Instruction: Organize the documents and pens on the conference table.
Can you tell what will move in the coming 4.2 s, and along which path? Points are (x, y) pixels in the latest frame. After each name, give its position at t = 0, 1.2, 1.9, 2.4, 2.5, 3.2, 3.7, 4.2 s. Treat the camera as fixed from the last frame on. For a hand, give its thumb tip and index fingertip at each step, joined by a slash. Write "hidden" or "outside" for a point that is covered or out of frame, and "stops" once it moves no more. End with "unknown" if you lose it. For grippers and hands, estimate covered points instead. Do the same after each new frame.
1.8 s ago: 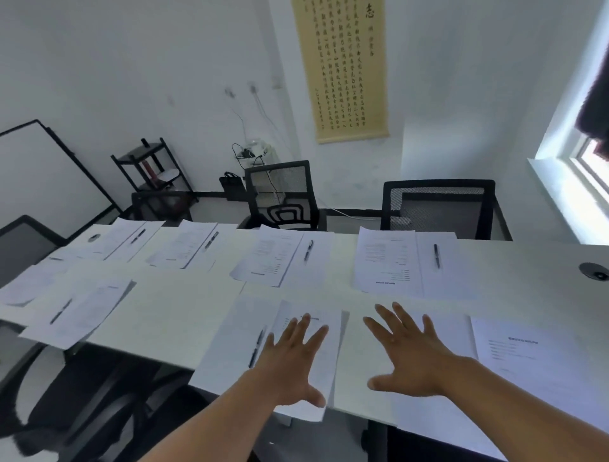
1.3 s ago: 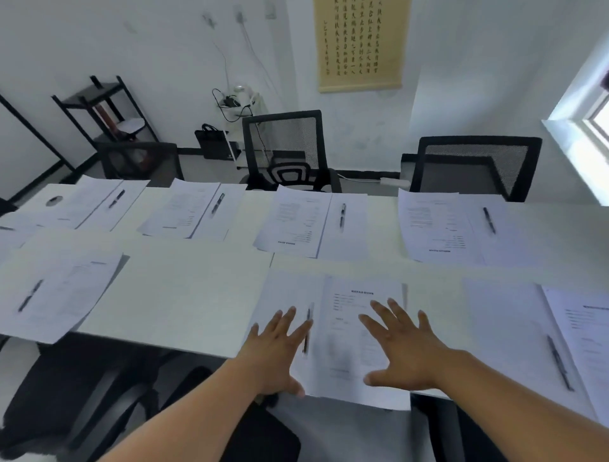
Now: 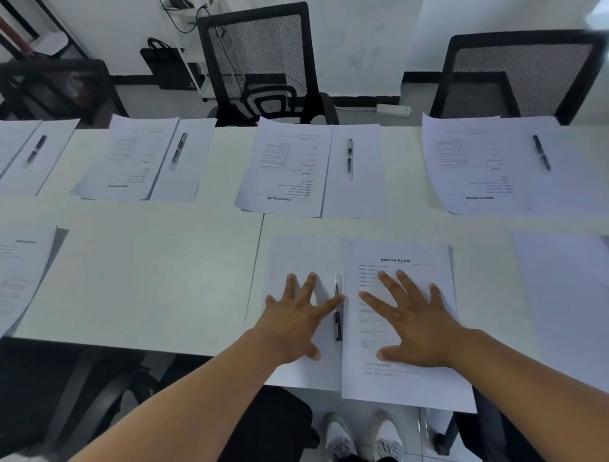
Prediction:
left hand: (317, 353)/(340, 290) (312, 352)/(334, 289) (312, 352)/(334, 289) (309, 356)/(327, 288) (304, 358)/(321, 285) (251, 380)/(229, 282) outside unknown
right hand: (377, 352)/(364, 288) (381, 347)/(367, 286) (382, 347)/(366, 286) (386, 355)/(373, 287) (386, 355)/(374, 285) (321, 393)/(297, 274) outside unknown

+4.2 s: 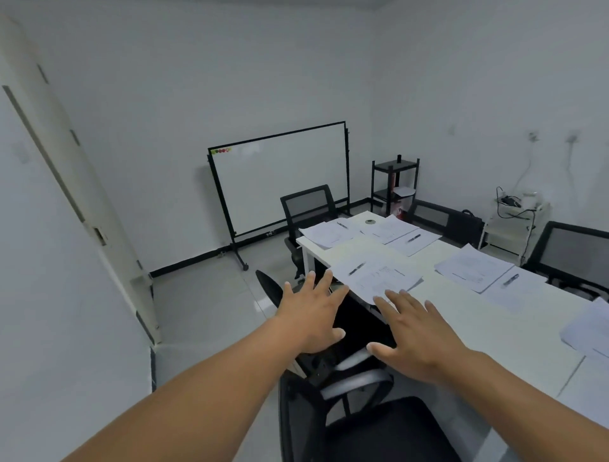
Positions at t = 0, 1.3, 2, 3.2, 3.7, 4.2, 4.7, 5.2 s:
left hand: (343, 330)/(345, 282) (268, 258)/(281, 242) (318, 242)/(335, 234) (351, 275)/(369, 264) (357, 279)/(376, 267) stops
right hand: (368, 338)/(377, 290) (289, 259)/(305, 243) (329, 245)/(347, 238) (363, 279)/(385, 271) (370, 283)/(393, 274) stops

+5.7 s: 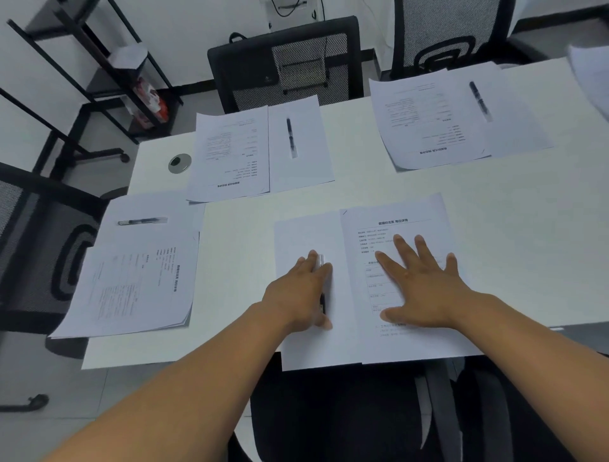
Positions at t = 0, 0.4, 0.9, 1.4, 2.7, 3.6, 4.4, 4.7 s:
printed document: (406, 279) (389, 271) stops
left hand: (329, 323)/(327, 266) (324, 324)/(322, 255) (171, 330)/(144, 224) outside outside outside outside outside
right hand: (381, 312)/(380, 249) (370, 315)/(379, 249) (194, 329)/(205, 216) outside outside outside outside outside

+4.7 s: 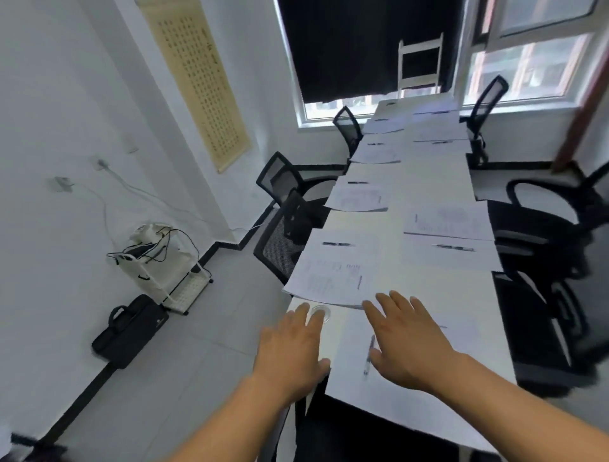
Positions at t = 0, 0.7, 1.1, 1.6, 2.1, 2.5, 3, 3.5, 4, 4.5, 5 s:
printed document: (447, 386) (447, 386) (446, 374) (470, 375) (466, 372) (464, 373) (462, 373) (462, 372) (454, 363) stops
blank white sheet: (366, 362) (366, 362) (369, 355) (390, 359) (390, 358) stops
left hand: (327, 356)/(322, 309) (353, 368)/(376, 331) (359, 363)/(388, 332) (378, 367)/(405, 335) (379, 367)/(406, 335) (379, 367)/(405, 335) (380, 368)/(406, 335) (380, 370)/(404, 336) (379, 361)/(400, 325) (367, 339)/(380, 307) (332, 372)/(350, 320)
right hand: (371, 342)/(368, 295) (414, 371)/(419, 336) (421, 378)/(424, 342) (448, 383)/(448, 345) (444, 381)/(444, 343) (443, 384)/(443, 345) (442, 384)/(441, 344) (442, 383)/(441, 343) (437, 377)/(444, 340) (419, 363)/(431, 329) (392, 400)/(403, 338)

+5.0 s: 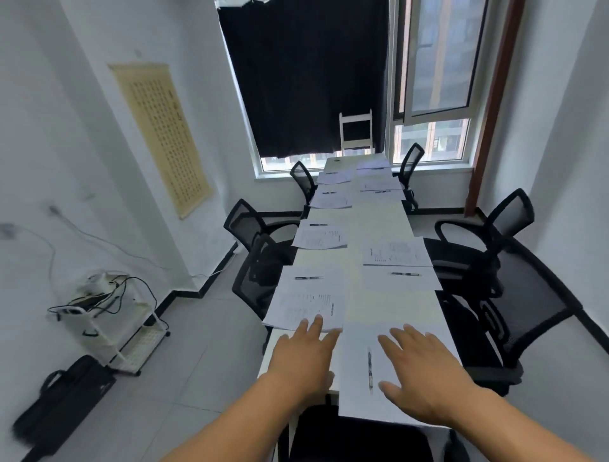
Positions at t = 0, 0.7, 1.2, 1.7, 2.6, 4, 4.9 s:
left hand: (328, 367)/(337, 323) (183, 357)/(188, 322) (104, 334)/(112, 303) (148, 273)/(155, 253) (227, 226)/(243, 214) (292, 272)/(316, 276) (297, 276)/(319, 279)
right hand: (379, 375)/(380, 328) (214, 360)/(228, 312) (120, 328)/(143, 291) (160, 268)/(175, 253) (232, 230)/(251, 224) (293, 287)/(314, 294) (293, 293)/(318, 294)

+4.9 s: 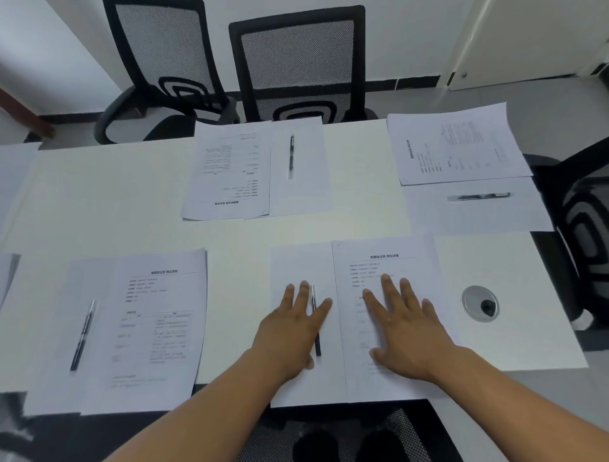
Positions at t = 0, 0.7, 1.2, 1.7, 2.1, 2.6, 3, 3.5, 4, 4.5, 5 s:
left hand: (308, 355)/(329, 292) (307, 355)/(328, 292) (309, 357)/(328, 292) (308, 357)/(326, 286) (288, 347)/(302, 279) (221, 350)/(227, 264) (158, 453)/(146, 350) outside outside outside (48, 395)/(81, 322)
right hand: (371, 348)/(368, 287) (370, 349)/(366, 288) (370, 348)/(365, 287) (369, 349)/(365, 287) (350, 344)/(355, 286) (281, 349)/(290, 268) (242, 448)/(247, 329) outside outside outside/(29, 383) (111, 373)/(127, 311)

